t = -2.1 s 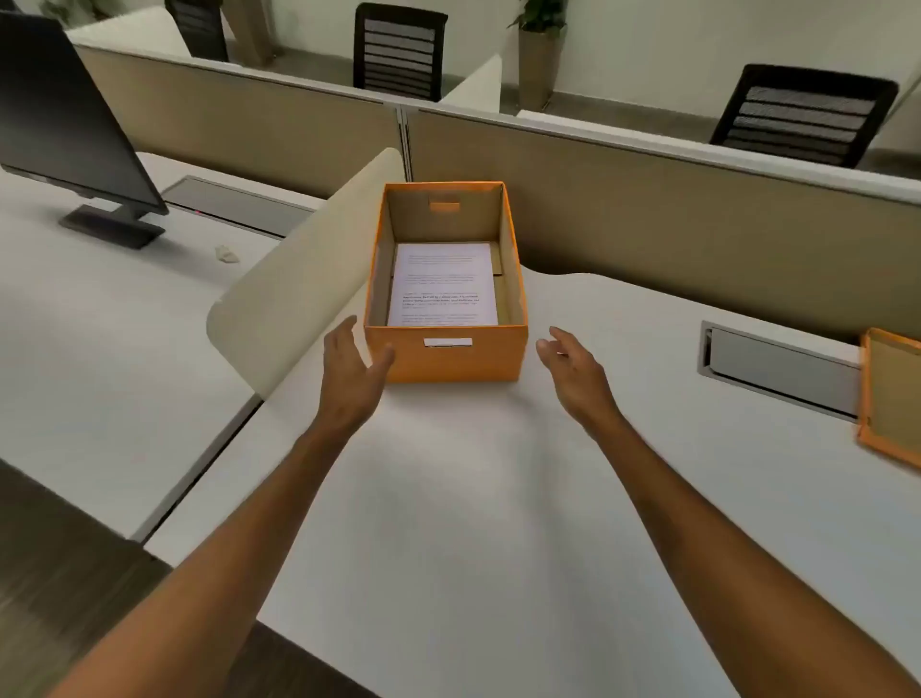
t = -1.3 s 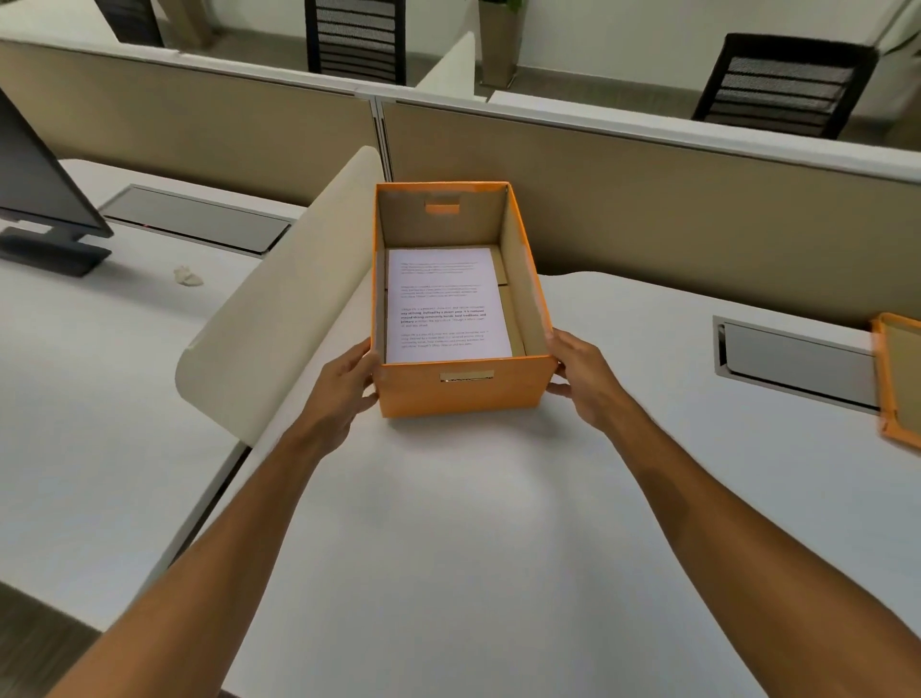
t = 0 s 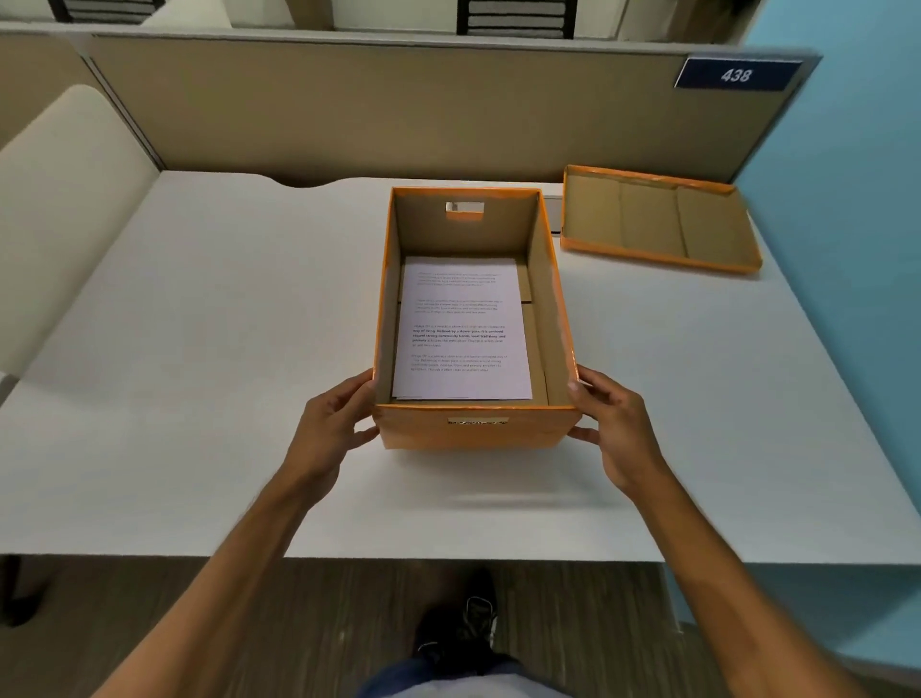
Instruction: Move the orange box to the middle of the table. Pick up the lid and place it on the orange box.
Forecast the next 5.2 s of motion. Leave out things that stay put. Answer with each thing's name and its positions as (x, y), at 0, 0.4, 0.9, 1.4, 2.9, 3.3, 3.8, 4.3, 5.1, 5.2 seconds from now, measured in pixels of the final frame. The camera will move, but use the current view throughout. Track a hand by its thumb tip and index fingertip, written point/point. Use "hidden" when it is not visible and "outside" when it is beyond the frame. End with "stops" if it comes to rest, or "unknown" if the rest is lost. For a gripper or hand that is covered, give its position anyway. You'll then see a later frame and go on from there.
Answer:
orange cardboard box: (472, 322) (476, 354) (474, 365) (478, 444) stops
orange box lid: (658, 220) (658, 220) (658, 220) (658, 220) (607, 255) (611, 231) (570, 227) (516, 222) (550, 160) (552, 99)
left hand: (375, 379)/(388, 365) (378, 406)/(387, 392) (380, 401)/(359, 374) (553, 310)/(545, 279) (586, 226)/(581, 216) (605, 205)/(578, 176) (549, 218)/(514, 179) (459, 228)/(414, 189) (530, 8)/outside (561, 16)/outside
right hand: (571, 381)/(567, 361) (576, 408)/(567, 391) (586, 406)/(584, 398) (648, 346)/(645, 341) (753, 254)/(758, 247) (767, 253)/(780, 242) (741, 271)/(751, 259) (668, 287)/(709, 257) (625, 219)/(649, 210) (649, 186)/(674, 175)

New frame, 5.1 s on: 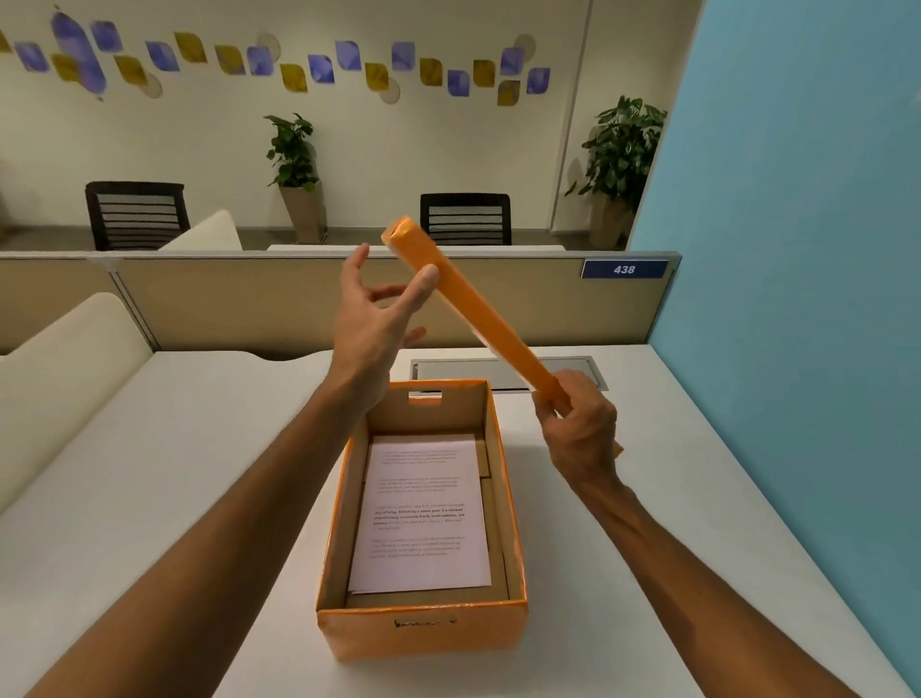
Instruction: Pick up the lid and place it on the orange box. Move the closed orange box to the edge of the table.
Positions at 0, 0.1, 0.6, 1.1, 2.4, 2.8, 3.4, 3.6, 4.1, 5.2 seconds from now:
orange cardboard box: (424, 521) (424, 521) (424, 521) (424, 521) (424, 521) (424, 521) (424, 521) (424, 521) (428, 579) (354, 547)
orange box lid: (494, 331) (492, 286) (510, 300) (440, 397) (421, 491) (423, 487) (427, 481) (426, 483) (427, 483) (358, 443)
left hand: (430, 279)/(373, 249) (452, 281)/(394, 255) (433, 360)/(412, 348) (364, 420)/(341, 407) (356, 512)/(342, 504) (355, 513)/(338, 476) (357, 402)/(357, 422) (357, 406)/(359, 423) (355, 424)/(344, 427) (294, 454)/(276, 437)
right hand: (531, 393)/(548, 386) (540, 371)/(559, 362) (592, 340)/(611, 311) (530, 406)/(539, 389) (499, 487)/(508, 478) (500, 482)/(516, 463) (491, 395)/(487, 411) (491, 398)/(488, 413) (500, 413)/(503, 421) (435, 430)/(444, 417)

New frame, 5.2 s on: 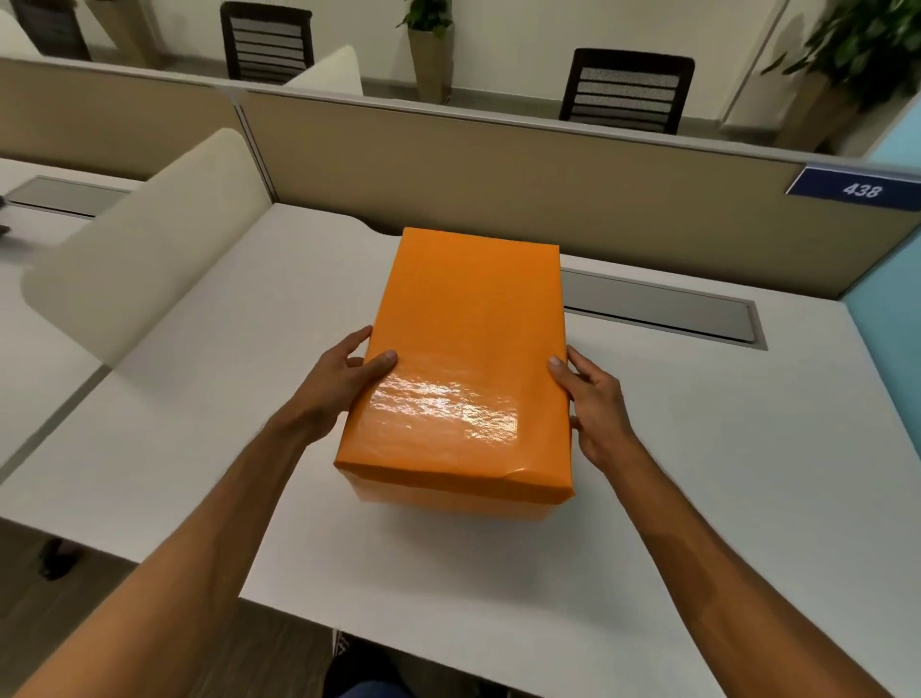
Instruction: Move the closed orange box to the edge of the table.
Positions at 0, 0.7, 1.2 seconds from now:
orange cardboard box: (455, 496) (265, 354) (237, 307)
orange box lid: (466, 357) (296, 249) (269, 221)
left hand: (395, 351)/(378, 325) (225, 231)/(234, 222) (211, 202)/(217, 200)
right hand: (554, 359)/(564, 344) (361, 253)/(378, 250) (319, 222)/(341, 223)

